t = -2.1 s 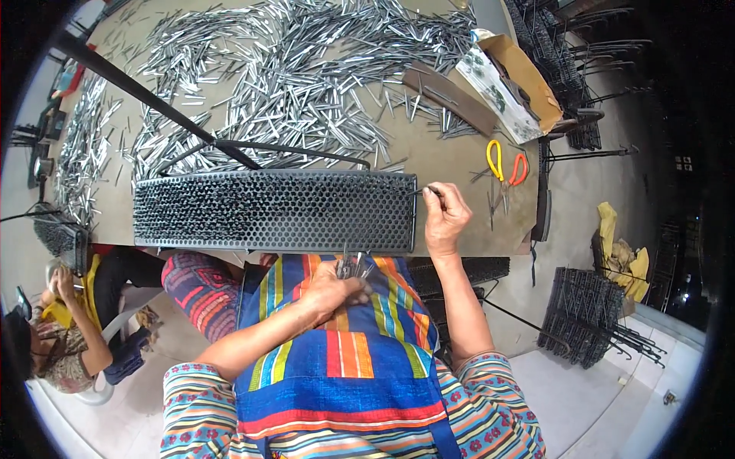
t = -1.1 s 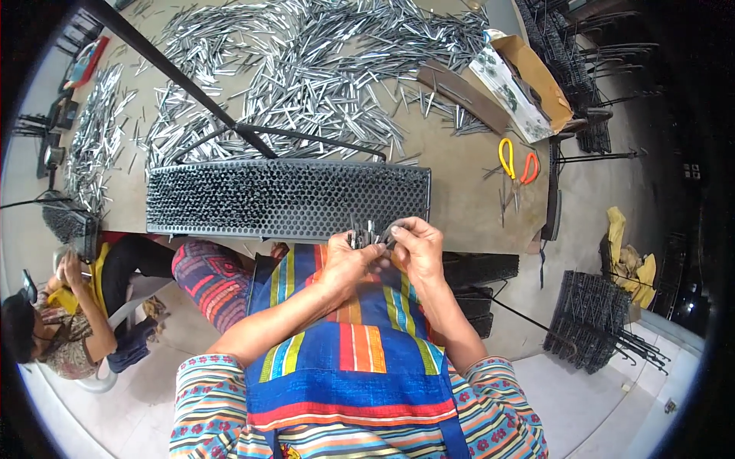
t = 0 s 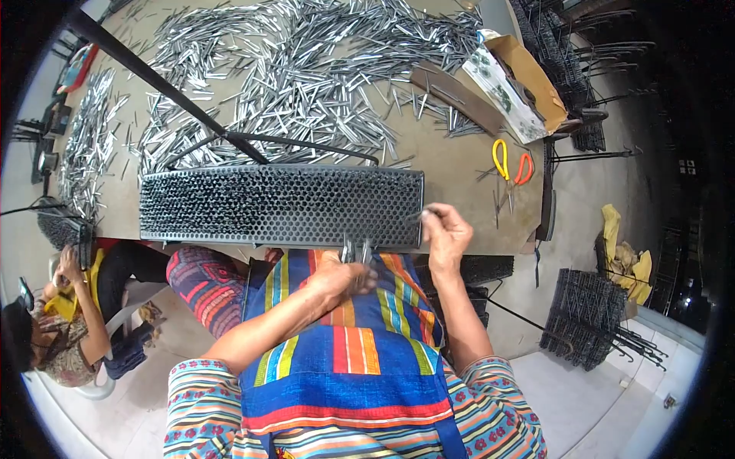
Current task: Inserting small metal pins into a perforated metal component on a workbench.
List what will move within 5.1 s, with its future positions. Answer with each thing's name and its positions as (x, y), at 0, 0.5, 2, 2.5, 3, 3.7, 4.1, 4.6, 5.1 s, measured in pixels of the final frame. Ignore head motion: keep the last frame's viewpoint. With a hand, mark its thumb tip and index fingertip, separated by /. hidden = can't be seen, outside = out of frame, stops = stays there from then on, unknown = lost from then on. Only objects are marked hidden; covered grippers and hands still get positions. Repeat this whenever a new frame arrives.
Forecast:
bundle of metal pins: (357, 254) (353, 258) (348, 236) (342, 238) (344, 239) (351, 245) (348, 254) (343, 259) (349, 246)
small metal pin: (416, 216) (432, 187) hidden hidden hidden hidden hidden hidden hidden
small metal pin: hidden hidden (375, 241) (377, 179) (369, 192) hidden hidden hidden hidden
small metal pin: hidden hidden hidden hidden hidden (367, 235) (397, 196) (392, 179) (383, 184)
left hand: (371, 267)/(373, 261) (365, 273)/(368, 263) (364, 244)/(367, 240) (357, 252)/(357, 242) (357, 249)/(359, 240) (364, 255)/(368, 249) (359, 262)/(361, 256) (356, 273)/(359, 266) (361, 258)/(362, 247)
right hand: (422, 214)/(423, 210) (428, 190)/(430, 185) (383, 227)/(382, 228) (380, 179)/(382, 178) (372, 196)/(371, 190) (365, 231)/(365, 229) (397, 196)/(398, 193) (391, 182)/(393, 178) (386, 188)/(388, 183)

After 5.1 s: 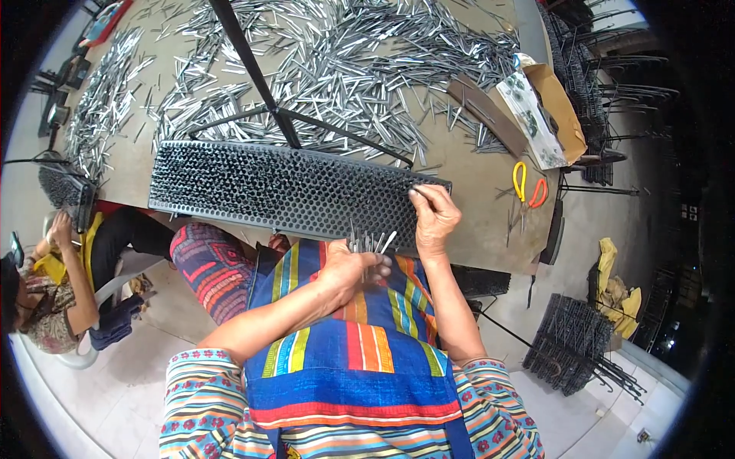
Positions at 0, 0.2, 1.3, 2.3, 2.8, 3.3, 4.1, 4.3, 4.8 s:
bundle of metal pins: (369, 244) (371, 241) (368, 238) (369, 247) (378, 234) (384, 235) stops
small metal pin: hidden hidden (391, 237) (417, 194) hidden hidden hidden hidden hidden
small metal pin: hidden hidden hidden hidden (401, 228) (432, 197) hidden hidden hidden
small metal pin: hidden hidden hidden hidden hidden hidden (407, 238) (405, 237) (450, 201)
left hand: (380, 258)/(382, 247) (382, 254)/(385, 245) (385, 245)/(388, 241) (381, 260)/(385, 255) (394, 244)/(397, 238) (397, 247)/(401, 240) (403, 246)/(408, 241) (399, 243)/(406, 241) (400, 248)/(402, 243)
right hand: (414, 192)/(417, 188) (407, 196)/(410, 189) (389, 237)/(392, 237) (421, 197)/(424, 193) (403, 224)/(402, 219) (436, 199)/(439, 195) (407, 233)/(409, 232) (406, 232)/(408, 230) (452, 203)/(455, 199)

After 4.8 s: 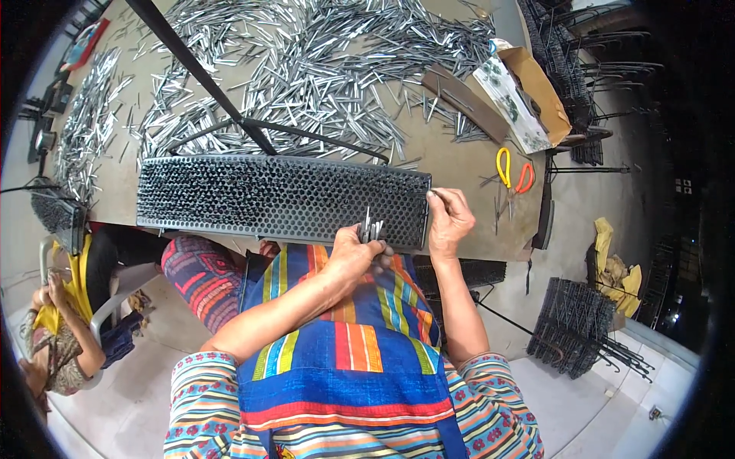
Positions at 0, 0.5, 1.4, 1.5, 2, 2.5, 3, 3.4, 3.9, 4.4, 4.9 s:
bundle of metal pins: (370, 232) (368, 232) (370, 231) (370, 232) (366, 235) (358, 266) (353, 246) (357, 243) (352, 243) (347, 241) (340, 265)
small metal pin: hidden hidden hidden hidden (395, 234) (427, 190) (431, 189) hidden hidden hidden hidden
small metal pin: hidden hidden hidden hidden hidden hidden hidden (380, 242) (374, 241) (363, 243) (378, 205)
left hand: (384, 244)/(386, 240) (382, 246)/(385, 239) (384, 240)/(387, 235) (385, 241)/(388, 235) (384, 246)/(387, 241) (370, 280)/(374, 272) (367, 256)/(368, 252) (374, 253)/(376, 248) (369, 252)/(372, 249) (356, 251)/(361, 247) (351, 279)/(354, 274)
right hand: (433, 195)/(436, 191) (420, 194)/(423, 191) (421, 204)/(421, 191) (413, 212)/(413, 205) (401, 228)/(402, 225) (430, 193)/(432, 187) (431, 196)/(434, 188) (385, 242)/(384, 233) (371, 243)/(372, 239) (364, 234)/(363, 231) (383, 201)/(383, 197)

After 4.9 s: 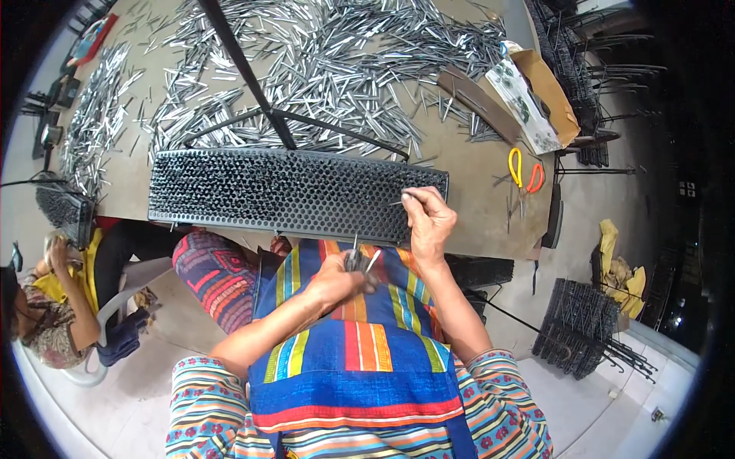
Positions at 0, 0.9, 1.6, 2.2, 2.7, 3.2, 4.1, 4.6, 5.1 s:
bundle of metal pins: (358, 262) (360, 237) (357, 236) (359, 233) (359, 231) (365, 238) stops
small metal pin: (399, 202) (392, 182) (380, 184) hidden hidden hidden hidden hidden hidden
small metal pin: hidden hidden hidden hidden hidden (385, 236) (416, 187) (406, 198) (402, 187)
left hand: (370, 276)/(373, 270) (373, 249)/(376, 239) (369, 246)/(372, 236) (373, 241)/(375, 233) (375, 238)/(377, 230) (385, 246)/(388, 243) (379, 242)/(379, 235) stops
right hand: (403, 198)/(403, 194) (394, 185)/(397, 180) (385, 189)/(386, 181) (405, 185)/(406, 184) (391, 200)/(392, 191) (388, 234)/(388, 235) (416, 189)/(418, 185) (413, 203)/(415, 198) (406, 191)/(408, 184)

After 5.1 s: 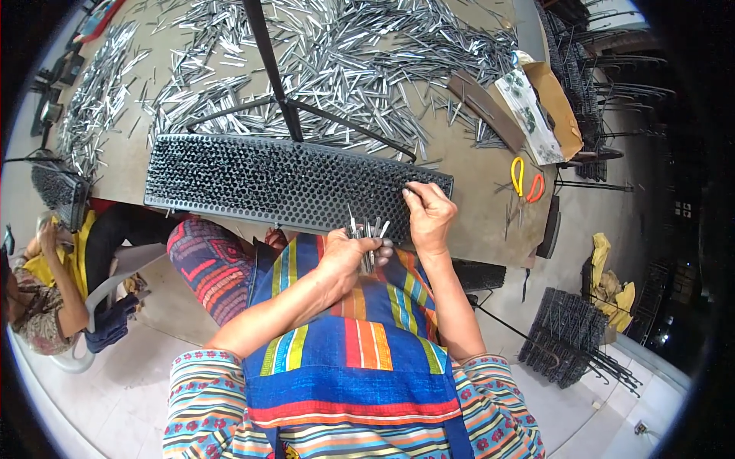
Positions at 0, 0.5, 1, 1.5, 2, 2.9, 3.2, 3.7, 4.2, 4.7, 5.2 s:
bundle of metal pins: (365, 233) (365, 233) (366, 238) (362, 266) (352, 246) (354, 235) (356, 239) (364, 237) (364, 237) (372, 233) (370, 233)
small metal pin: hidden hidden (385, 232) (404, 189) (387, 189) hidden hidden hidden hidden hidden hidden
small metal pin: hidden hidden hidden hidden hidden hidden (374, 231) (381, 229) (434, 197) (424, 191) (416, 192)
left hand: (380, 242)/(383, 234) (378, 239)/(378, 231) (383, 247)/(387, 240) (375, 279)/(383, 270) (361, 259)/(365, 250) (372, 245)/(375, 236) (372, 247)/(376, 241) (374, 247)/(379, 242) (376, 247)/(380, 239) (381, 245)/(386, 237) (380, 242)/(386, 233)
right hand: (410, 192)/(413, 185) (406, 190)/(409, 183) (385, 232)/(385, 228) (399, 191)/(402, 186) (388, 193)/(390, 188) (372, 233)/(372, 230) (376, 234)/(375, 232) (384, 225)/(382, 223) (434, 200)/(432, 196) (426, 193)/(429, 189) (420, 194)/(423, 189)

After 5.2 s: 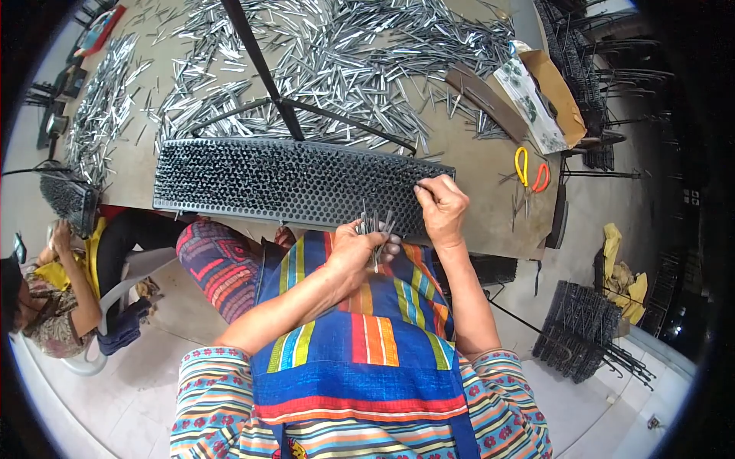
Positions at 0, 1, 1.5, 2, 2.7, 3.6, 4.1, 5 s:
bundle of metal pins: (374, 227) (373, 250) (367, 242) (366, 228) (377, 231) (384, 227) stops
small metal pin: hidden (415, 187) (400, 185) hidden hidden hidden hidden hidden
small metal pin: hidden hidden hidden hidden (393, 226) (440, 189) (435, 188) hidden
left hand: (385, 236)/(390, 227) (383, 263)/(390, 255) (375, 257)/(382, 248) (377, 240)/(380, 231) (388, 240)/(393, 235) (393, 236)/(399, 233) stops
right hand: (423, 186)/(425, 181) (415, 187)/(415, 184) (405, 187)/(406, 182) (397, 204)/(397, 197) (392, 227)/(391, 225) (447, 190)/(450, 188) (437, 190)/(439, 186) (449, 191)/(453, 187)

